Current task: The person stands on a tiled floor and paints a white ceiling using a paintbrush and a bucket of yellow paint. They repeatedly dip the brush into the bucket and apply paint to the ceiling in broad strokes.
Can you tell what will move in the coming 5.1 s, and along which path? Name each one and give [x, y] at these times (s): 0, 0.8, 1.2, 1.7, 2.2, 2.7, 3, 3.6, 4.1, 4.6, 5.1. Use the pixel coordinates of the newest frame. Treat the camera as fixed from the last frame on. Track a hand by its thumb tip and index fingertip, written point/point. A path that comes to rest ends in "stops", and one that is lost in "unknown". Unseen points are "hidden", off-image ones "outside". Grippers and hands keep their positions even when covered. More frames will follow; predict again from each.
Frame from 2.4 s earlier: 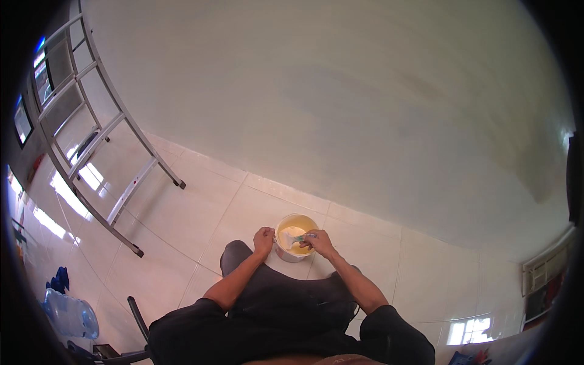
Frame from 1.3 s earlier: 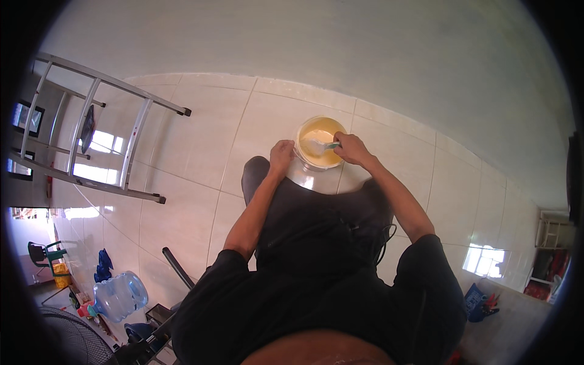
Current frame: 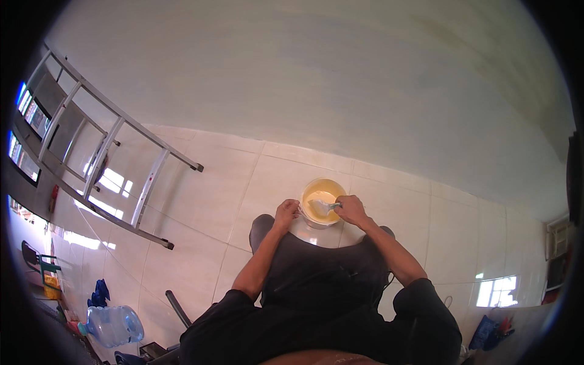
green-handled paintbrush: [328, 207] [350, 133] [313, 39] [451, 81] [306, 35] [353, 37] [469, 94] [380, 51] [443, 72] [275, 35] [477, 101]
left hand: [297, 201]/[299, 204] [298, 206]/[301, 208] [298, 212]/[302, 215] [296, 212]/[301, 215] [299, 213]/[302, 215] [293, 212]/[296, 214] [292, 211]/[293, 213] [289, 211]/[291, 212] [298, 212]/[300, 214] stops
right hand: [337, 208]/[338, 204] [366, 148]/[366, 143] [328, 50]/[330, 48] [453, 91]/[455, 90] [299, 48]/[306, 43] [363, 49]/[367, 48] [473, 104]/[474, 105] [389, 66]/[395, 63] [433, 77]/[437, 80] [287, 45]/[293, 42] [483, 112]/[484, 113]

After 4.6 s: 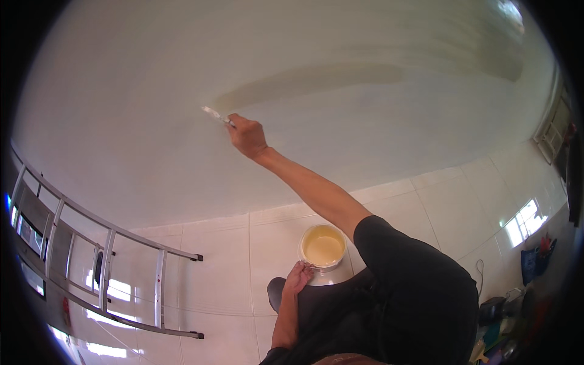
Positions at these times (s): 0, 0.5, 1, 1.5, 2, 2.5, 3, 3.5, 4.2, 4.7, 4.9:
green-handled paintbrush: [219, 117] [411, 87] [328, 222] [325, 241] [323, 231] [324, 252] [324, 232] [322, 244] [323, 250] [327, 193] [309, 129]
right hand: [233, 122]/[236, 118] [420, 93]/[422, 94] [337, 210]/[339, 207] [325, 238]/[327, 234] [331, 236]/[331, 231] [329, 245]/[330, 243] [335, 236]/[333, 234] [332, 238]/[331, 236] [331, 242]/[331, 241] [343, 195]/[342, 192] [327, 137]/[326, 134]

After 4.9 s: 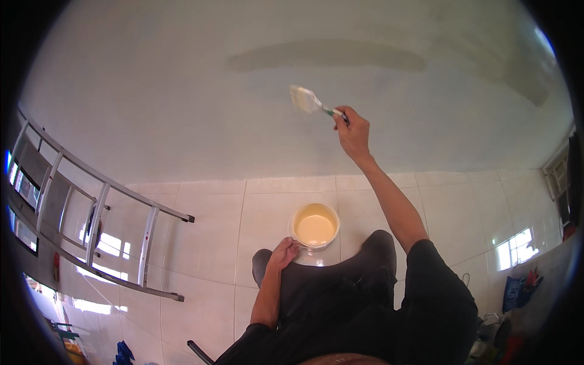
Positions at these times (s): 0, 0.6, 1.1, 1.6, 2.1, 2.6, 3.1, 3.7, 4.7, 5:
green-handled paintbrush: [319, 106] [430, 92] [255, 84] [372, 80] [413, 86] [251, 92] [321, 214] [316, 224] [320, 225] [318, 210]
right hand: [337, 116]/[336, 113] [426, 101]/[429, 100] [256, 103]/[260, 100] [383, 89]/[385, 88] [406, 95]/[411, 97] [259, 109]/[261, 103] [328, 209]/[329, 205] [318, 221]/[321, 219] [323, 222]/[327, 221] [324, 216]/[328, 215]

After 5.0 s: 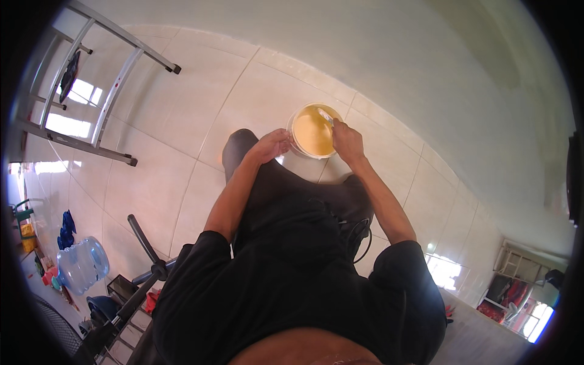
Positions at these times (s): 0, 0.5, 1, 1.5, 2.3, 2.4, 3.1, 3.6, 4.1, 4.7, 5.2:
green-handled paintbrush: [329, 120] [313, 139] [332, 117] [315, 137] [421, 29] [438, 41] [395, 3] outside [485, 105] outside [489, 120]
right hand: [333, 130]/[337, 130] [327, 138]/[328, 140] [341, 131]/[342, 126] [326, 140]/[327, 135] [428, 51]/[431, 49] [444, 60]/[448, 59] [378, 12]/[389, 11] [380, 6]/[383, 5] [474, 106]/[478, 109] outside [485, 129]/[487, 130]

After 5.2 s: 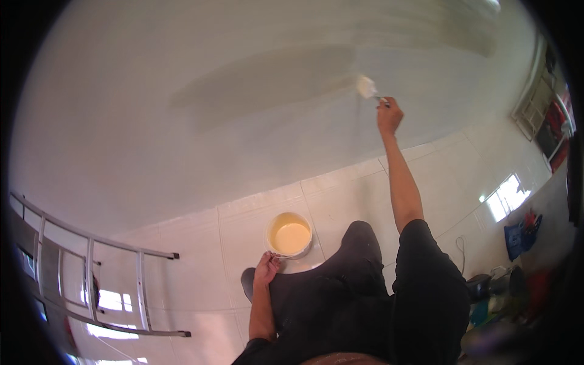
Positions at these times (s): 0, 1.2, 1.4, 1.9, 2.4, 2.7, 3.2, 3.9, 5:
green-handled paintbrush: [373, 93] [291, 230] [288, 228] [291, 233] [287, 222] [292, 218] [287, 226] [282, 130] [192, 162]
right hand: [378, 102]/[381, 100] [293, 226]/[296, 224] [294, 224]/[296, 222] [299, 226]/[299, 223] [297, 222]/[295, 219] [301, 223]/[300, 218] [297, 227]/[296, 222] [292, 137]/[293, 133] [203, 169]/[203, 163]

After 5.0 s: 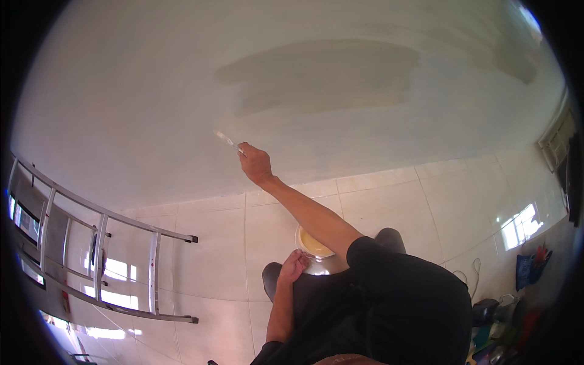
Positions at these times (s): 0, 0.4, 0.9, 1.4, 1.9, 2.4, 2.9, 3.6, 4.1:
green-handled paintbrush: [231, 143] [364, 114] [336, 115] [303, 198] [327, 225] [325, 226] [326, 219] [323, 218] [321, 237]
right hand: [243, 152]/[244, 146] [369, 128]/[372, 122] [331, 135]/[337, 126] [315, 197]/[314, 192] [331, 220]/[331, 216] [327, 223]/[328, 220] [335, 224]/[333, 220] [331, 227]/[330, 225] [328, 233]/[328, 233]

